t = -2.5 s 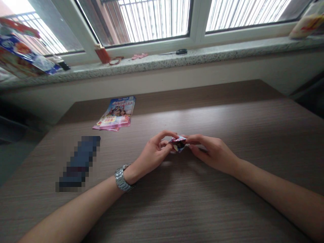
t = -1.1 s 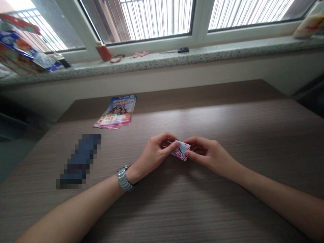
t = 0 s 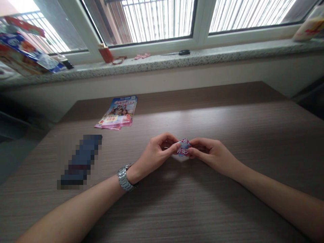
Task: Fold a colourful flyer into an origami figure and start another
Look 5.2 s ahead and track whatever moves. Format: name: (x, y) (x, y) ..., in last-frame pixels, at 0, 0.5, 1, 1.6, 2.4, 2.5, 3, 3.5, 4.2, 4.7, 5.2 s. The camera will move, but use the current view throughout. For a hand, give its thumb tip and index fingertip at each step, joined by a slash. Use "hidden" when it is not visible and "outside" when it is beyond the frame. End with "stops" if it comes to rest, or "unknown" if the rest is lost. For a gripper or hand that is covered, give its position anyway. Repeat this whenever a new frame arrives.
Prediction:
small folded colourful flyer: (183, 148) (184, 148) (185, 148) (184, 148) (183, 154) (183, 154) (183, 154) (182, 156) (186, 150) (186, 150) (187, 156)
left hand: (182, 145)/(180, 146) (183, 146)/(182, 146) (183, 147)/(182, 149) (182, 146)/(180, 149) (183, 147)/(182, 150) (183, 147)/(182, 150) (183, 146)/(181, 151) (183, 148)/(181, 153) (184, 149)/(182, 151) (182, 149)/(180, 153) (183, 154)/(182, 156)
right hand: (187, 152)/(183, 148) (188, 151)/(183, 147) (189, 149)/(183, 146) (190, 146)/(186, 147) (188, 152)/(185, 154) (188, 152)/(185, 154) (188, 152)/(186, 155) (187, 153)/(185, 155) (190, 148)/(189, 150) (189, 148)/(188, 150) (188, 152)/(187, 154)

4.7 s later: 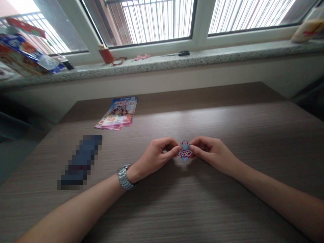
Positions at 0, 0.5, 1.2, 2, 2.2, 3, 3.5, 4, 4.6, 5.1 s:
left hand: (182, 149)/(180, 153) (183, 154)/(181, 156) (181, 146)/(181, 149) (183, 148)/(182, 152) (184, 148)/(183, 149) (180, 147)/(180, 148) (179, 148)/(180, 145) (186, 173)/(190, 152) stops
right hand: (189, 148)/(188, 150) (187, 152)/(187, 154) (188, 149)/(189, 150) (186, 156)/(187, 158) (187, 150)/(187, 152) (192, 146)/(187, 146) (190, 146)/(187, 147) (191, 145)/(183, 139) stops

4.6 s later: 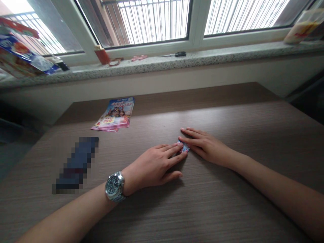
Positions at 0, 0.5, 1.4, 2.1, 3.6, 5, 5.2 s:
left hand: (182, 175)/(188, 154) (183, 174)/(188, 153) (180, 154)/(182, 143) (178, 149)/(178, 140) (177, 150)/(180, 142) (178, 150)/(178, 139) (178, 149)/(178, 139)
right hand: (189, 146)/(179, 139) (189, 146)/(179, 138) (186, 146)/(182, 140) (183, 148)/(179, 139) (188, 147)/(181, 144) (183, 150)/(180, 139) (184, 150)/(180, 141)

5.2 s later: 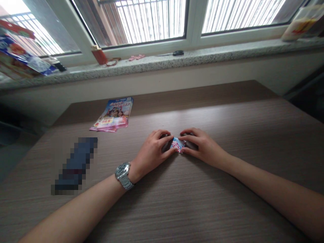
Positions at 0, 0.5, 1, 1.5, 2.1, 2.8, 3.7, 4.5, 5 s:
small folded colourful flyer: (178, 144) (178, 145) (179, 145) (178, 151) (180, 149) (179, 141) stops
left hand: (176, 149)/(177, 138) (176, 149)/(178, 140) (177, 149)/(177, 140) (178, 148)/(178, 147) (178, 146)/(178, 145) (171, 139)/(170, 134) (171, 147)/(176, 145) (176, 154)/(178, 146) (173, 150)/(174, 146)
right hand: (182, 149)/(178, 141) (182, 149)/(177, 141) (183, 149)/(182, 140) (182, 148)/(181, 149) (183, 145)/(183, 147) (189, 138)/(188, 139) (188, 149)/(181, 146) (186, 150)/(180, 147) (188, 147)/(184, 147)

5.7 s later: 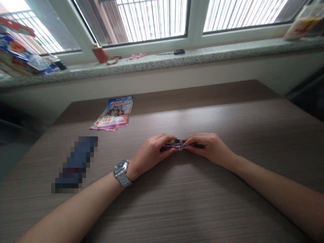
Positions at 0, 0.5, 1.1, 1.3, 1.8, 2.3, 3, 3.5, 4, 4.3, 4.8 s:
small folded colourful flyer: (179, 144) (180, 144) (179, 145) (177, 144) (176, 144) (180, 139) stops
left hand: (176, 150)/(177, 142) (176, 148)/(177, 143) (176, 145)/(178, 143) (174, 144)/(177, 143) (175, 143)/(175, 143) (178, 154)/(183, 140) (178, 158)/(181, 141) (172, 158)/(180, 143) stops
right hand: (186, 148)/(184, 148) (185, 148)/(184, 142) (184, 148)/(182, 142) (183, 147)/(180, 142) (182, 150)/(177, 145) (187, 142)/(180, 138) (181, 159)/(177, 136) (184, 157)/(178, 135) (190, 154)/(186, 131) (184, 163)/(176, 139) (193, 155)/(186, 135)

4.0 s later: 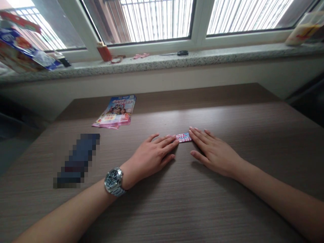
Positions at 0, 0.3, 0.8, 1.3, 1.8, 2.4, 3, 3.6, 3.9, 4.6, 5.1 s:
small folded colourful flyer: (181, 138) (179, 137) (180, 138) (180, 138) (178, 137) (180, 138) (180, 141) (181, 146) (182, 148) (180, 145) (181, 144)
left hand: (175, 156)/(182, 142) (175, 156)/(181, 141) (172, 156)/(181, 142) (175, 155)/(182, 142) (175, 156)/(182, 142) (175, 155)/(181, 142) (174, 148)/(178, 142) (173, 146)/(176, 143) (176, 147)/(177, 146) (173, 144)/(174, 144) (175, 146)/(177, 145)
right hand: (190, 153)/(187, 131) (184, 162)/(177, 139) (193, 154)/(187, 134) (187, 155)/(182, 135) (184, 159)/(177, 137) (191, 152)/(183, 135) (191, 149)/(182, 140) (192, 147)/(187, 146) (190, 147)/(189, 149) (188, 149)/(181, 141) (190, 145)/(187, 145)

